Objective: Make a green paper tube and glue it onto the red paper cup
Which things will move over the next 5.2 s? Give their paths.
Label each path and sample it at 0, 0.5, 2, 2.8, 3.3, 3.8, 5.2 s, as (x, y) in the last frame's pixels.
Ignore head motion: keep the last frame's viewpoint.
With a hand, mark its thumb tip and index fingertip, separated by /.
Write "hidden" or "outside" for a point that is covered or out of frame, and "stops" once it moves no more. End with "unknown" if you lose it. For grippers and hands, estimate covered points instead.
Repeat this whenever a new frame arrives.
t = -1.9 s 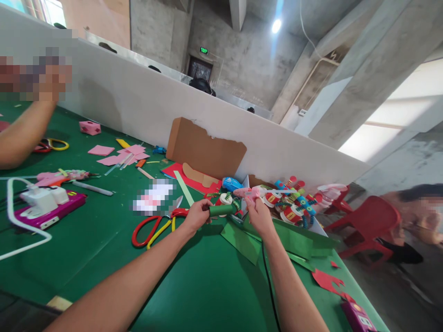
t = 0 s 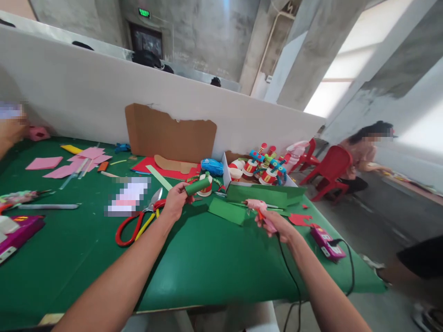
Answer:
green paper tube: (197, 185) (194, 186) (185, 183) (193, 199) (211, 203) (209, 204) (214, 206)
pink hot glue gun: (258, 208) (266, 223) (274, 229) stops
red paper cup with spring arms: (204, 189) (204, 189) (206, 222) (212, 231) (209, 229) stops
left hand: (194, 190)/(191, 187) (193, 190)/(189, 187) (182, 189)/(178, 185) (189, 207)/(185, 198) (203, 208)/(203, 201) (203, 202)/(204, 199) (201, 203)/(203, 191)
right hand: (256, 207)/(256, 219) (264, 224)/(273, 238) (201, 226)/(205, 210) (242, 202)/(241, 203) (208, 218)/(208, 211) (208, 219)/(208, 213) (232, 211)/(229, 198)

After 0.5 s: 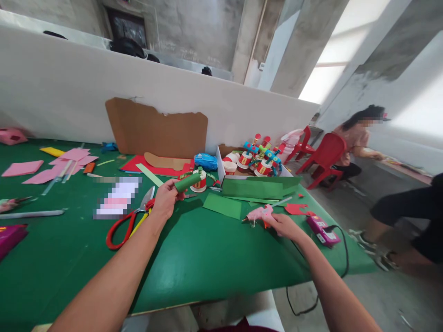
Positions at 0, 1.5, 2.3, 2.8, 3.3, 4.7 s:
green paper tube: (187, 183) (175, 180) (184, 197) (205, 199) (203, 200) (208, 202)
pink hot glue gun: (262, 215) (271, 221) stops
red paper cup with spring arms: (198, 183) (200, 219) (207, 228) (204, 226) stops
left hand: (186, 187)/(182, 184) (172, 186)/(168, 182) (180, 204)/(176, 196) (196, 204)/(196, 197) (196, 199)/(198, 195) (194, 199)/(196, 187)
right hand: (260, 215)/(270, 229) (196, 222)/(200, 206) (237, 196)/(235, 197) (203, 214)/(203, 206) (203, 215)/(203, 209) (227, 206)/(223, 192)

